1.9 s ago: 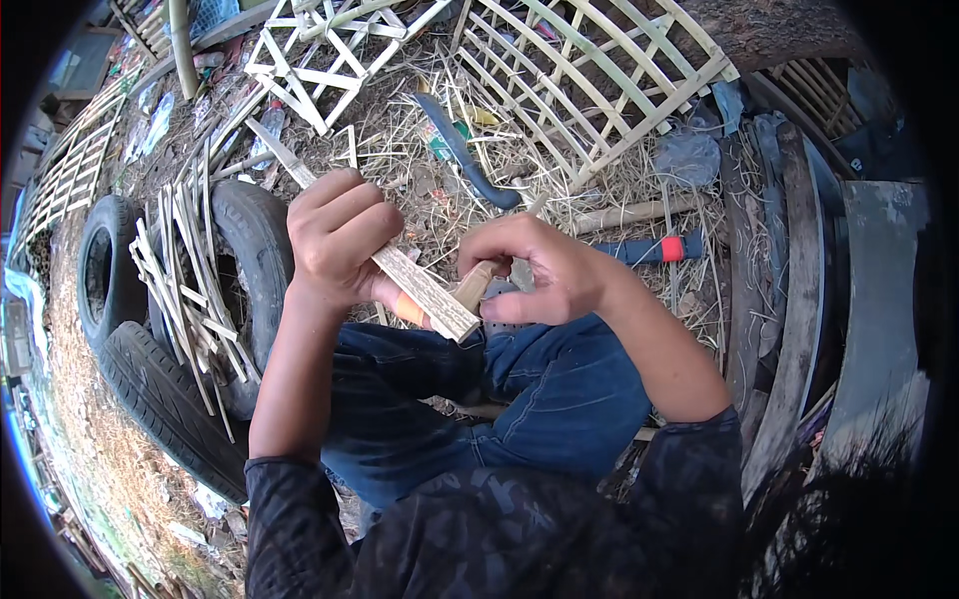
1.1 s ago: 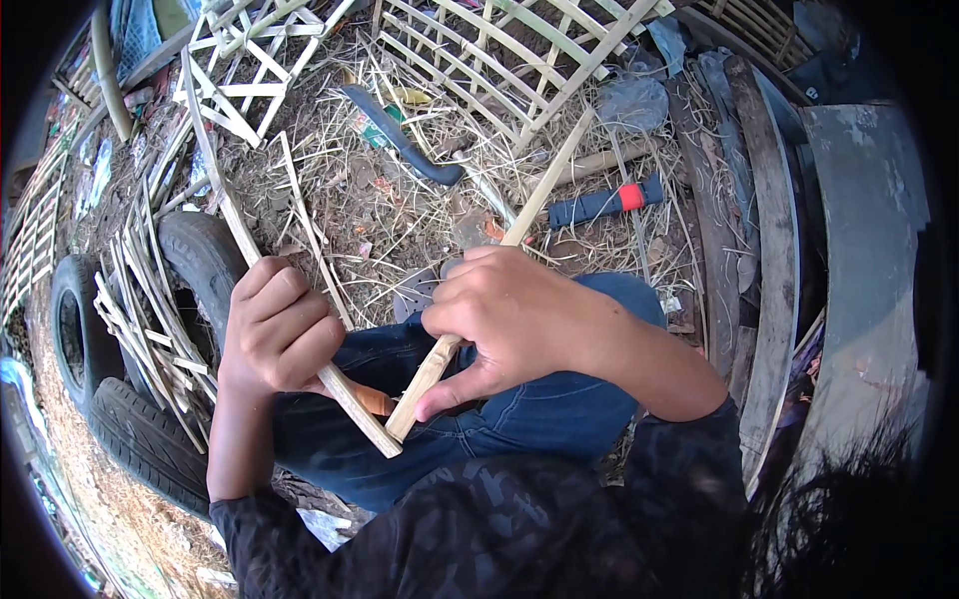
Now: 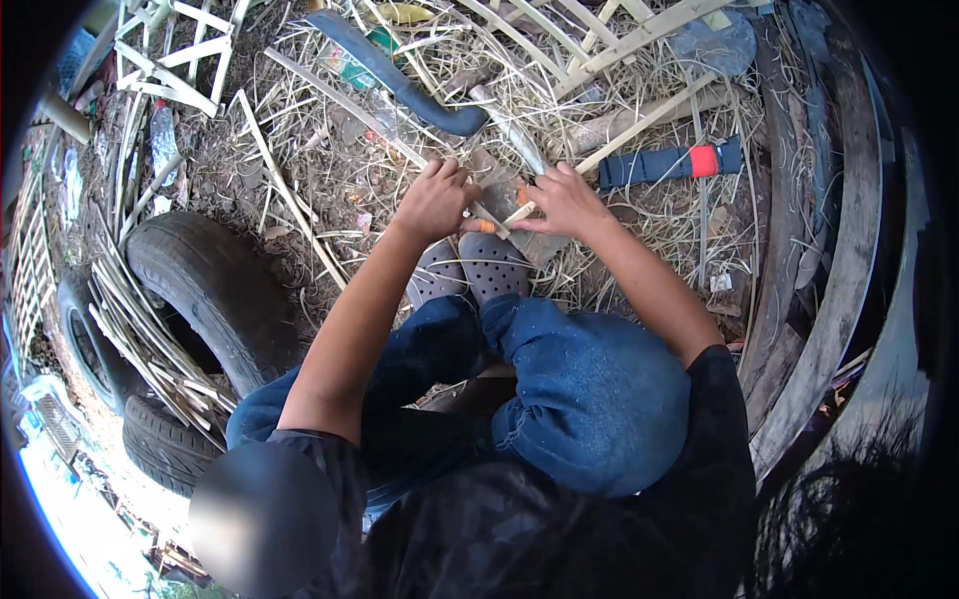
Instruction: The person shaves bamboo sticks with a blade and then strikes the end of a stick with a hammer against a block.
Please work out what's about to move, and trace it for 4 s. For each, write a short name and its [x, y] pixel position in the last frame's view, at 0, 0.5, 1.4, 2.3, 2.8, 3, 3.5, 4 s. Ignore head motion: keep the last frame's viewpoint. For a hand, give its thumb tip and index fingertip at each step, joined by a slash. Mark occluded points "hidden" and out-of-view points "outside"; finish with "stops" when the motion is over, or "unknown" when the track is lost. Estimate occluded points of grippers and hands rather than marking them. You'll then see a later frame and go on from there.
wide bamboo stick: [396, 142] [387, 129] [396, 118] [399, 108] [393, 125] [404, 104] [405, 103] [393, 101]
narrow bamboo stick: [614, 145] [611, 134] [604, 129] [604, 135] [592, 148] [595, 138] stops
left hand: [489, 232]/[469, 195] [487, 214]/[469, 188] [488, 214]/[469, 189] [486, 197]/[475, 187] [508, 186]/[476, 202] [514, 175]/[486, 188] [517, 194]/[504, 195] [510, 196]/[494, 199]
right hand: [519, 227]/[527, 191] [517, 215]/[530, 184] [508, 231]/[509, 211] [519, 232]/[508, 221] [519, 236]/[510, 227] [500, 254]/[487, 245] [351, 235]/[351, 235] [347, 236]/[352, 239]

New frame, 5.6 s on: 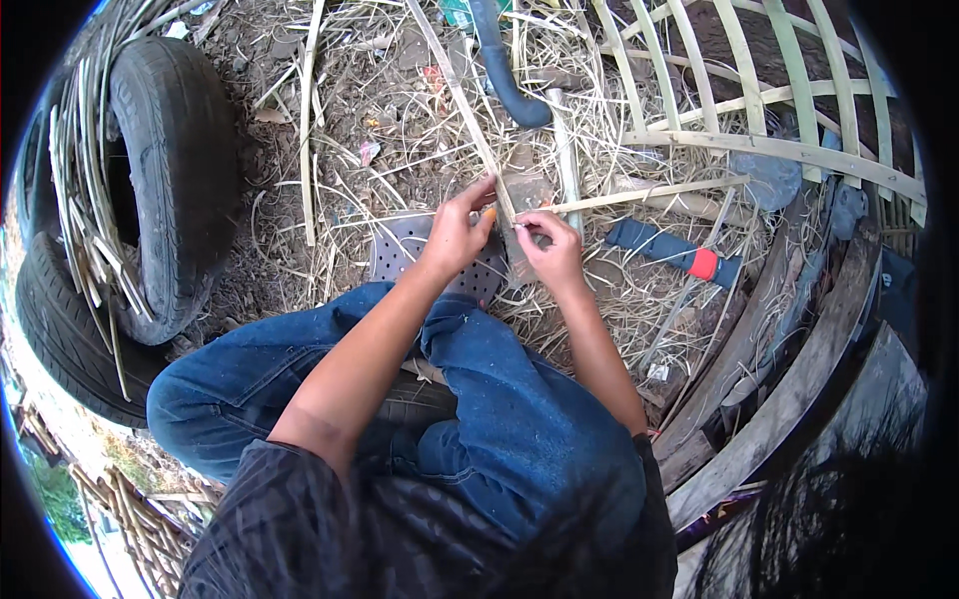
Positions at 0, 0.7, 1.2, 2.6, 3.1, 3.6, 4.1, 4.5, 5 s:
wide bamboo stick: [463, 105] [476, 94] [477, 97] [483, 106] stops
hammer: [566, 150] [566, 150] [566, 150] [566, 150] [566, 150] [563, 152] [570, 131] [573, 114] [590, 94]
small nail: [517, 226] [523, 221] [524, 222] [521, 224] hidden hidden hidden [503, 195] hidden
left hand: [492, 212]/[494, 175] [498, 223]/[509, 187] [497, 225]/[507, 186] [518, 231]/[513, 223] [521, 229]/[512, 223] [520, 230]/[508, 226] [518, 235]/[508, 230] [510, 206]/[499, 203] [520, 223]/[514, 216]
right hand: [520, 228]/[521, 219] [528, 227]/[529, 219] [529, 227]/[530, 220] [527, 224]/[527, 225] [552, 204]/[555, 202] [559, 173]/[578, 165] [564, 160]/[581, 153] [570, 153]/[587, 140] [567, 139]/[581, 137]

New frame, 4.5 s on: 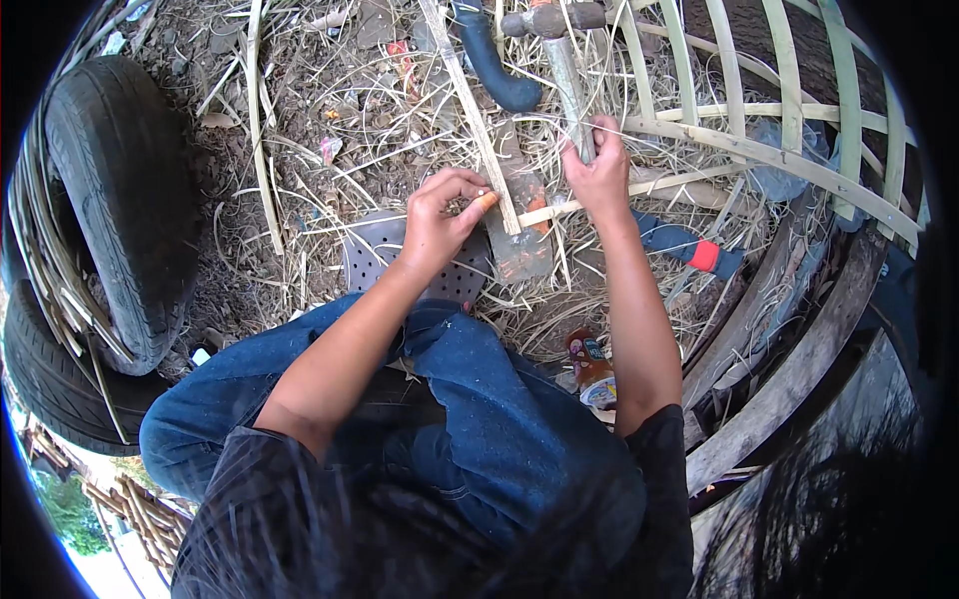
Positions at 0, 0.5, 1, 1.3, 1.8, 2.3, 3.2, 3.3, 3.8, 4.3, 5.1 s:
narrow bamboo stick: [640, 189] [640, 189] [640, 189] [640, 189] [640, 189] [640, 189] [646, 214] [641, 211] stops
hammer: [571, 96] [595, 75] [636, 48] [752, 138] [634, 293] [602, 280] [598, 300] stops
small nail: [487, 190] hidden hidden hidden [510, 129] [488, 163] [510, 161] stops
left hand: [495, 203]/[482, 200] [507, 222]/[500, 215] [506, 205]/[494, 200] [506, 210]/[495, 207] [507, 149]/[496, 158] [489, 182]/[478, 187] [498, 176]/[488, 183] [497, 175]/[485, 184] [496, 165]/[486, 173] [496, 162]/[488, 171] [498, 170]/[485, 179]
right hand: [565, 138]/[585, 122] [563, 124]/[579, 120] [579, 98]/[614, 86] [639, 179]/[708, 135] [583, 310]/[607, 310] [576, 304]/[586, 301] [550, 234]/[558, 212] [558, 225]/[565, 207] [557, 222]/[564, 202] [506, 245]/[523, 222] [509, 239]/[521, 227]

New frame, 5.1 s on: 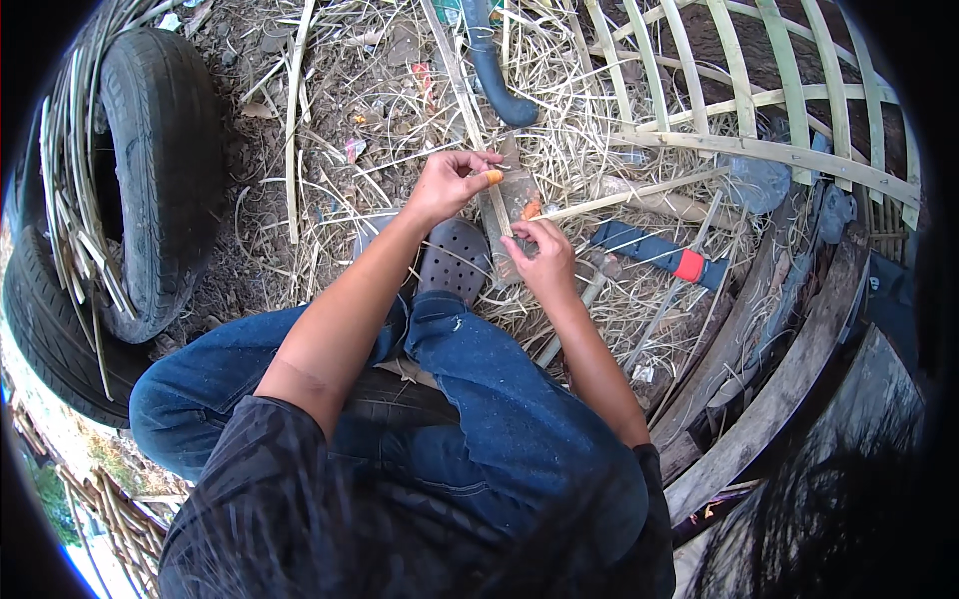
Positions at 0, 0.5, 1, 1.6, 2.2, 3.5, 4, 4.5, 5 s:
hammer: [589, 297] [589, 297] [589, 297] [589, 297] [589, 297] [581, 307] [582, 312] [555, 309] [525, 309]
small nail: [502, 168] [509, 200] [512, 218] [509, 235] [511, 232] hidden hidden hidden hidden
left hand: [497, 176]/[485, 184] [505, 210]/[492, 208] [504, 225]/[497, 216] [504, 244]/[501, 235] [505, 241]/[498, 232] [498, 236]/[489, 232] [498, 236]/[490, 232] [502, 242]/[496, 234] [495, 246]/[496, 237]
right hand: [506, 241]/[516, 230] [505, 240]/[515, 233] [506, 239]/[515, 233] [509, 248]/[524, 238] [519, 246]/[530, 236] [562, 324]/[585, 315] [575, 298]/[575, 304] [527, 319]/[530, 328] [505, 330]/[512, 334]

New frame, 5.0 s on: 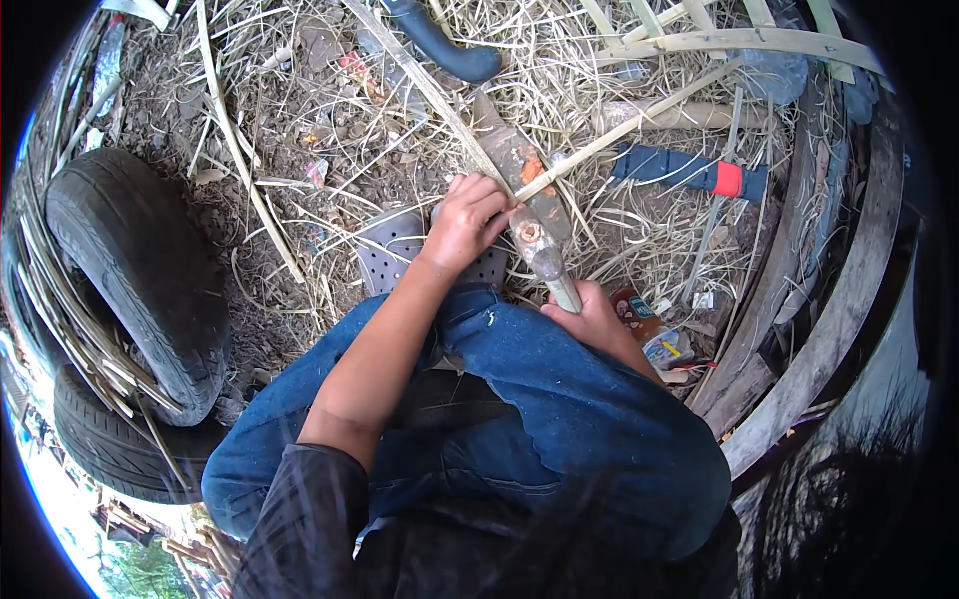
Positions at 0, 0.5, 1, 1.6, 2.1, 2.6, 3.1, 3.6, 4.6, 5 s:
wide bamboo stick: [427, 90] [431, 92] [435, 93] [438, 98] [442, 100] [435, 95] [436, 96] [442, 101] stops
hammer: [557, 279] [560, 275] [567, 270] [583, 274] [583, 272] [588, 263] [585, 270] [576, 279] [601, 278] [602, 276]
left hand: [506, 218]/[503, 210] [506, 217]/[504, 209] [511, 217]/[505, 208] [510, 218]/[506, 209] [511, 216]/[504, 210] [517, 237]/[500, 188] [523, 151]/[515, 141] [516, 150]/[511, 139] [517, 145]/[517, 133] [515, 143]/[517, 132]
right hand: [542, 308]/[552, 308] [546, 306]/[559, 312] [554, 311]/[560, 308] [562, 307]/[570, 310] [561, 307]/[572, 313] [569, 298]/[579, 305] [564, 310]/[577, 312] [556, 300]/[563, 305] [566, 293]/[570, 299] [571, 299]/[579, 303]

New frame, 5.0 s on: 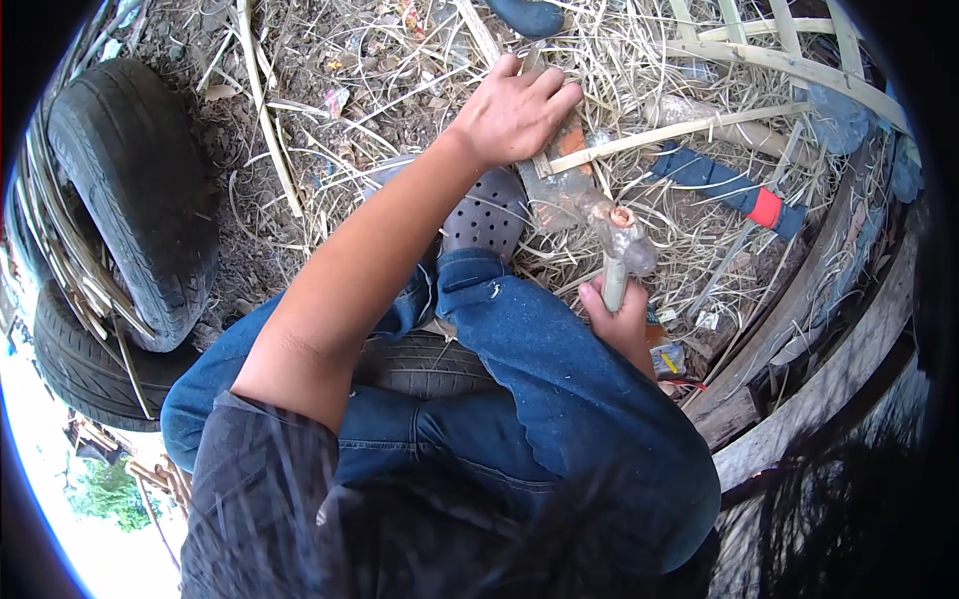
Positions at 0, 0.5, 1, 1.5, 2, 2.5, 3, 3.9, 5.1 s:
wide bamboo stick: [493, 57] [494, 56] [492, 56] [497, 59] [495, 60] [501, 62] [504, 62] [504, 69] [461, 37]
hammer: [617, 273] [618, 253] [598, 232] [596, 244] [598, 249] [610, 290] [615, 308] [598, 297] [591, 151]
right hand: [580, 289]/[588, 294] [591, 279]/[593, 260] [589, 260]/[595, 263] [583, 278]/[592, 256] [591, 276]/[594, 247] [584, 302]/[591, 279] [581, 304]/[595, 284] [579, 307]/[588, 284] [564, 174]/[578, 180]

